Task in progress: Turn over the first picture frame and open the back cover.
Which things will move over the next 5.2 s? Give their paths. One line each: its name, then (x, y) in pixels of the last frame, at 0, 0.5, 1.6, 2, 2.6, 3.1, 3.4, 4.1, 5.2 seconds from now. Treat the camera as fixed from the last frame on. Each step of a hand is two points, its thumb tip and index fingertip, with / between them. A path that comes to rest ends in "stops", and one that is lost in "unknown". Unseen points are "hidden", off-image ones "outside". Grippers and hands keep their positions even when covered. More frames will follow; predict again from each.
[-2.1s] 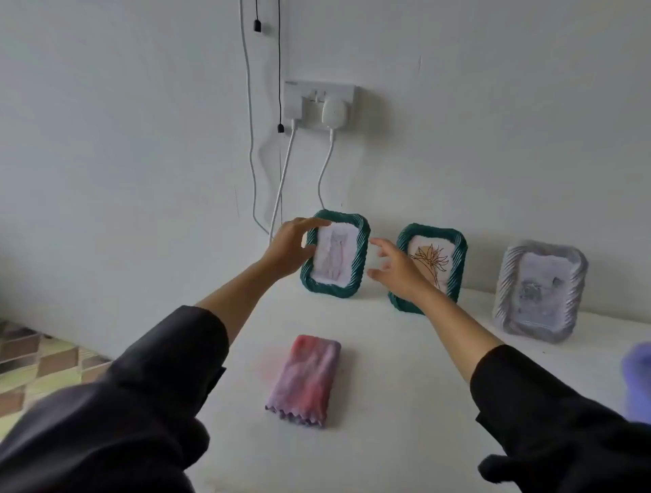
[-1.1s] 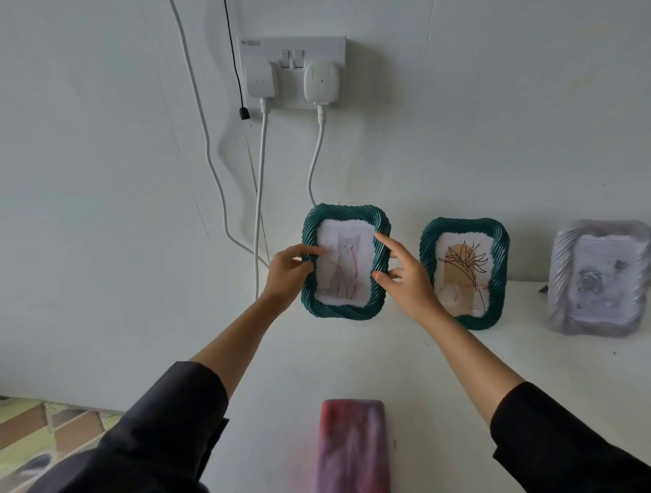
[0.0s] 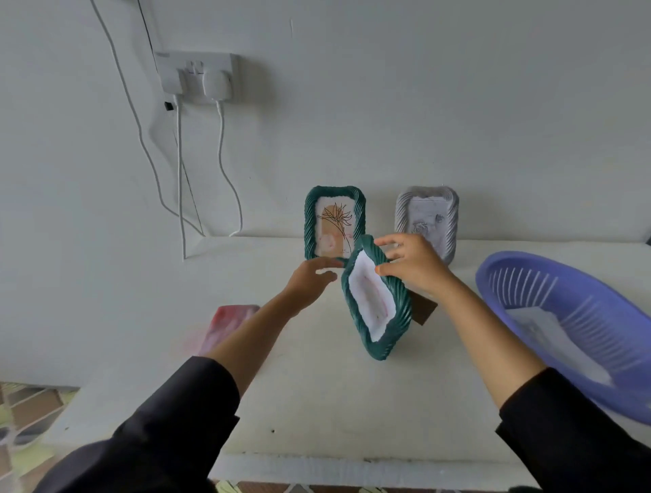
green picture frame: (375, 298) (364, 310) (362, 332) (364, 335) stops
brown cardboard back cover: (420, 307) (377, 314) (361, 332) stops
left hand: (331, 275)/(342, 267) (344, 265)/(347, 255) (323, 311)/(335, 296) (325, 294)/(333, 287) (333, 295)/(335, 294) (335, 294)/(341, 290) (336, 310)/(338, 301) (344, 383)/(347, 364) (345, 383)/(345, 375)
right hand: (374, 270)/(371, 242) (358, 268)/(349, 262) (369, 335)/(364, 319) (382, 313)/(377, 302) (382, 298)/(380, 299) (381, 295)/(378, 299) (391, 327)/(386, 317) (399, 387)/(394, 373) (398, 382)/(393, 376)

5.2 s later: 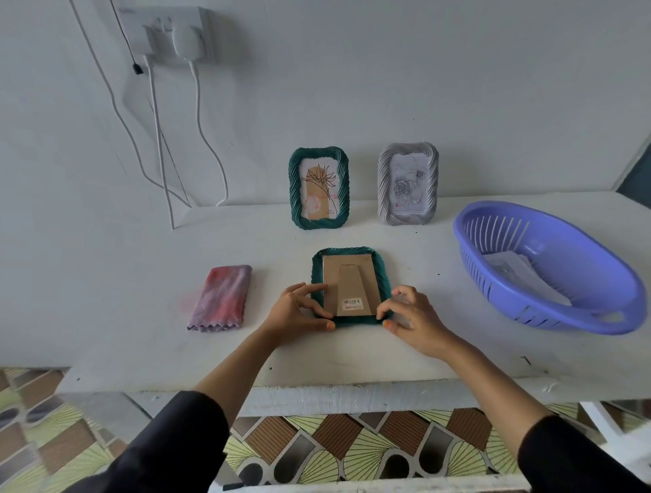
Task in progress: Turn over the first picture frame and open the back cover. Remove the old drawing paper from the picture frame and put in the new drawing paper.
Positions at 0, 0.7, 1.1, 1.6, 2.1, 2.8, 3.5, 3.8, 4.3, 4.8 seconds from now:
brown cardboard back cover: (350, 285) (350, 285) (350, 287) (349, 285) (350, 282) (344, 285) (314, 276) (279, 284) (288, 291) (281, 287)
cat drawing paper: hidden hidden hidden hidden hidden (360, 252) (360, 252) (360, 252) (360, 252) (350, 268)
left hand: (335, 327)/(335, 319) (318, 272)/(320, 275) (319, 274)/(322, 275) (321, 273)/(329, 274) (336, 270)/(328, 262) (321, 280)/(321, 269) (293, 263)/(301, 251) (251, 271)/(264, 258) (296, 262)/(299, 264) (329, 277)/(317, 267)
right hand: (383, 323)/(379, 319) (370, 278)/(372, 268) (372, 281)/(374, 268) (371, 281)/(374, 268) (372, 280)/(374, 268) (373, 281)/(370, 269) stops

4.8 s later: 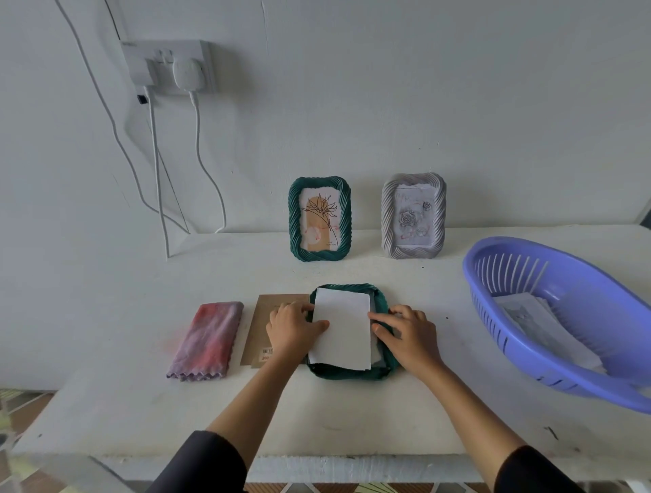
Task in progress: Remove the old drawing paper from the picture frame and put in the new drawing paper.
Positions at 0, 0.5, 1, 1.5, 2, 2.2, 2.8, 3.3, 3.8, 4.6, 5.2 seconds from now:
cat drawing paper: (342, 328) (394, 293) (486, 338) (478, 348) stops
cat drawing paper: (545, 329) (547, 331) (548, 332) (550, 333) (538, 328) (546, 317) (394, 279) (347, 304) (355, 326) stops
purple plastic basket: (565, 318) (580, 323) (584, 313) (565, 321) (559, 320) (563, 320) stops
left hand: (326, 319)/(314, 307) (360, 285)/(358, 281) (454, 329)/(448, 315) (468, 266)/(454, 269) (485, 289)/(478, 269) (488, 278)/(477, 266) (375, 288)/(384, 292) (330, 319)/(328, 324) (331, 321)/(325, 305) stops
right hand: (376, 325)/(368, 313) (476, 320)/(489, 297) (491, 306)/(519, 300) (521, 302)/(546, 303) (576, 343)/(572, 319) (579, 319)/(580, 319) (382, 307)/(393, 297) (366, 299)/(360, 311) (367, 311)/(368, 325) (371, 328)/(374, 307) (375, 324)/(375, 305)

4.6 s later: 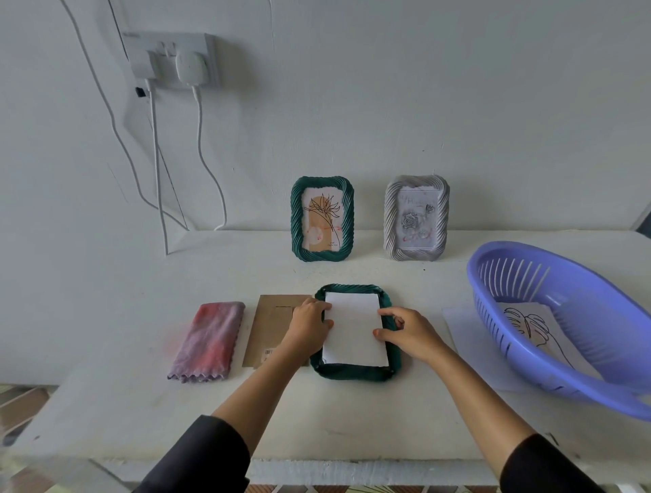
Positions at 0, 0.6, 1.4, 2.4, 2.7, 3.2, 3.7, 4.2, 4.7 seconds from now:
brown cardboard back cover: (274, 328) (274, 328) (284, 332) (360, 318) (358, 320) (357, 324) stops
cat drawing paper: (354, 328) (356, 329) (354, 329) (356, 355) (356, 355) (356, 355) hidden hidden hidden
left hand: (330, 318)/(327, 304) (333, 320)/(329, 304) (291, 319)/(261, 301) (355, 312)/(346, 311) (357, 315)/(346, 312) (348, 315)/(328, 319) (349, 312)/(330, 310) (320, 320)/(319, 326) (320, 342)/(317, 339)
right hand: (374, 330)/(377, 309) (378, 327)/(377, 307) (379, 329)/(375, 312) (384, 317)/(372, 302) (385, 319)/(373, 304) (380, 322)/(374, 303) (378, 307)/(377, 305) (387, 325)/(389, 329) (387, 349)/(392, 356)

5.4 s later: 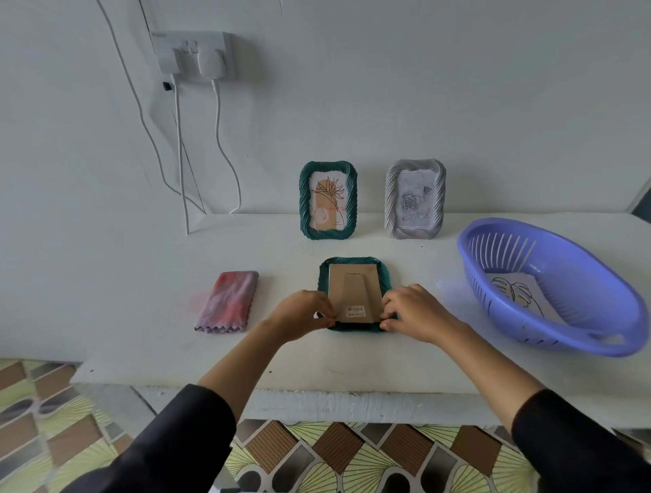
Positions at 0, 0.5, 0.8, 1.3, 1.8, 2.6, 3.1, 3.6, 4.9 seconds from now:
left hand: (333, 320)/(336, 316) (333, 316)/(331, 316) (333, 316)/(333, 314) (332, 316)/(332, 314) (331, 312)/(331, 313) (332, 262)/(332, 256) (332, 264)/(333, 262) (317, 273)/(325, 270) (316, 282)/(324, 274)
right hand: (376, 319)/(378, 314) (390, 340)/(401, 339) (386, 328)/(395, 332) (377, 317)/(380, 317) (379, 312)/(386, 318) (369, 265)/(371, 259) (371, 264)/(370, 262) (383, 290)/(382, 279) (376, 284)/(383, 268)

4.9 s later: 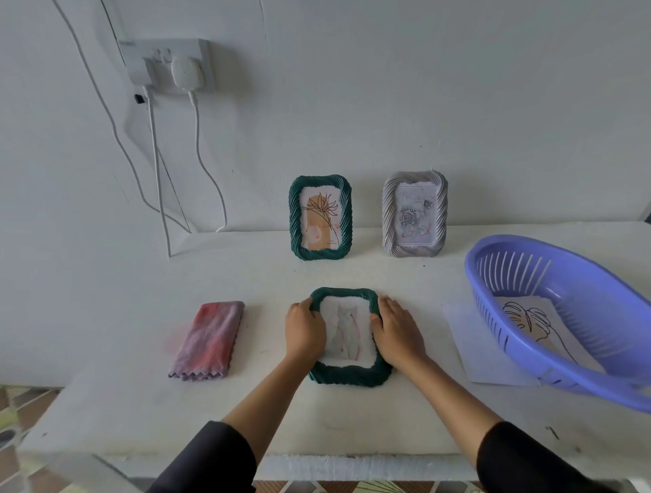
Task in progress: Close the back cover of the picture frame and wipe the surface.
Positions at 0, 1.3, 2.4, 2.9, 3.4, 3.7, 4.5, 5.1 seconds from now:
green picture frame: (348, 335) (346, 351) (346, 335) (346, 336) (346, 335) (349, 337) (347, 335) (343, 332)
cat drawing paper: (347, 331) (346, 354) (344, 324) (344, 325) (344, 325) (353, 336) (347, 331) (342, 327)
pink and purple cloth: (207, 341) (345, 304) (364, 336) (364, 347) (367, 349) (384, 293) (241, 329) (239, 332)
left hand: (308, 313)/(317, 301) (341, 242)/(337, 260) (313, 302)/(314, 287) (313, 303)/(314, 288) (314, 303)/(314, 288) (355, 278)/(333, 265) (275, 309)/(252, 294) (307, 321)/(310, 335)
right hand: (375, 312)/(382, 292) (337, 265)/(323, 273) (371, 344)/(341, 334) (377, 353)/(341, 341) (383, 352)/(345, 341) (383, 272)/(373, 276) (380, 319)/(386, 311) (366, 324)/(374, 334)

